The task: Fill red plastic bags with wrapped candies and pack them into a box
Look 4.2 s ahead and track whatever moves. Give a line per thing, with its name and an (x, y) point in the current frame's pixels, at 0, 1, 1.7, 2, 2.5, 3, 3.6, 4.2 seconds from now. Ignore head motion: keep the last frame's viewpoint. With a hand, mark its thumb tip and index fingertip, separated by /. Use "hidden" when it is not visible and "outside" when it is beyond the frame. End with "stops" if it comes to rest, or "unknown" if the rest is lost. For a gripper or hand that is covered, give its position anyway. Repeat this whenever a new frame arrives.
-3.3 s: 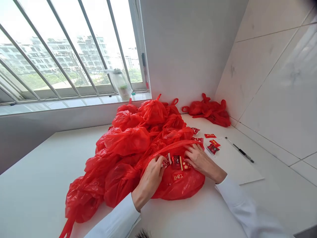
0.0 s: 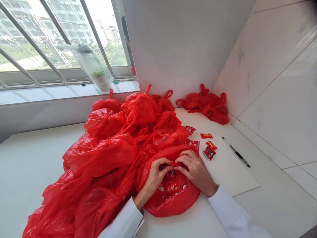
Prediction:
red plastic bag of candies: (171, 187) (171, 187) (171, 187) (171, 187) (172, 187) (176, 185) (178, 188) (175, 183)
red candy packet with gold print: (174, 165) (174, 168) (172, 164) (178, 164) (183, 172) (182, 171) (179, 166) (179, 165)
left hand: (175, 167)/(174, 169) (168, 160)/(166, 165) (174, 164)/(175, 162) (174, 165)/(176, 161) (162, 161)/(171, 159) (179, 181)/(186, 179) (171, 180)/(176, 181) (172, 198)/(176, 182)
right hand: (176, 166)/(175, 165) (181, 162)/(179, 167) (178, 168)/(178, 169) (186, 163)/(183, 167) (189, 163)/(187, 169) (196, 174)/(193, 170) (203, 189)/(210, 200) (189, 196)/(185, 194)

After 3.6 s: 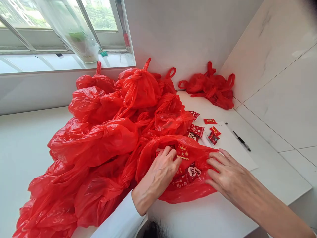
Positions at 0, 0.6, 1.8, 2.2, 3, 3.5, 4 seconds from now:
red plastic bag of candies: (181, 172) (177, 167) (178, 174) (179, 173) (179, 177) stops
red polka-dot candy packet: (181, 182) (182, 178) (180, 159) (179, 159) (181, 161) (178, 162) (178, 162)
dark red candy packet with white label: (193, 173) (193, 173) (193, 173) (193, 173) (195, 179) (195, 172) (182, 176)
left hand: (175, 166)/(179, 167) (175, 181)/(179, 166) (168, 169)/(170, 178) (169, 174)/(178, 171) (173, 174)/(175, 175) (166, 157)/(164, 159) (166, 159)/(166, 154)
right hand: (207, 173)/(214, 183) (191, 178)/(188, 177) (184, 155)/(184, 161) (192, 157)/(192, 162) (199, 175)/(199, 177) (200, 165)/(196, 172) (188, 164)/(185, 168)

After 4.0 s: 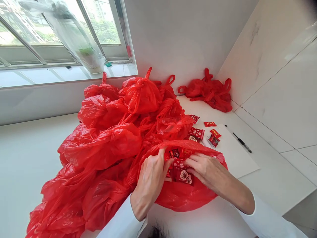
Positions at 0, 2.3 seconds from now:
red plastic bag of candies: (182, 180) (189, 180)
dark red candy packet with white label: (185, 177) (201, 183)
left hand: (169, 161)/(168, 156) (129, 188)/(124, 194)
right hand: (190, 165)/(187, 170) (228, 141)/(224, 146)

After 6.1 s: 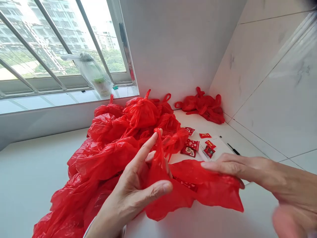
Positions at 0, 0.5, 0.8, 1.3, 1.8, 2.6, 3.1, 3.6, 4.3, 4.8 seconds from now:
red plastic bag of candies: (186, 188) (181, 191) (180, 188) (174, 191) (178, 192) (172, 189) (170, 191) (166, 179) (163, 176) (163, 171)
right hand: outside/(215, 166) (181, 188)/(161, 202) (182, 163)/(171, 151) (189, 168)/(188, 171) (180, 164)/(165, 163) (192, 161)/(189, 164) (181, 190)/(168, 174) (177, 171)/(159, 168) (149, 150)/(153, 137) (159, 139)/(158, 133)

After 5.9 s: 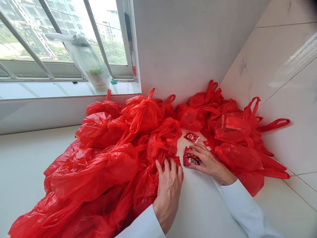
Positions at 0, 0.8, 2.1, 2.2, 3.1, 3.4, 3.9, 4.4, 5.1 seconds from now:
empty red plastic bag: (242, 164) (242, 164) (242, 164) (242, 164) (242, 164) (242, 164) (242, 164) (242, 164) (262, 174)
left hand: (177, 179)/(180, 165) (191, 187)/(193, 179) (181, 189)/(190, 177) (181, 188)/(190, 177) (186, 186)/(191, 178) (182, 188)/(191, 178) (182, 187)/(190, 174) (183, 187)/(190, 174) (187, 183)/(193, 170)
right hand: (190, 163)/(186, 153) (190, 159)/(185, 152) (207, 139)/(202, 139) (204, 136)/(199, 134) (192, 117)/(192, 119) (187, 117)/(189, 116) (185, 117)/(188, 117) (233, 121)/(232, 118) (290, 175)/(283, 165)

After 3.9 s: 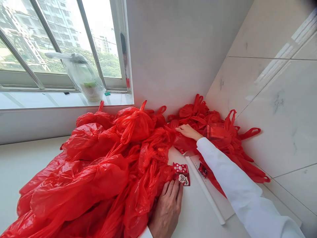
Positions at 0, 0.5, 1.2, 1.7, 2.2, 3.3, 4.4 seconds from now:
empty red plastic bag: (224, 170) (224, 170) (245, 181) outside hidden (208, 192) (208, 192)
left hand: (173, 199)/(182, 185) (175, 199)/(182, 184) (178, 195)/(184, 180) (186, 216)/(193, 214) outside outside outside
right hand: (176, 127)/(180, 128) (217, 131)/(217, 129) (265, 179)/(259, 171) (202, 225)/(193, 235) unknown

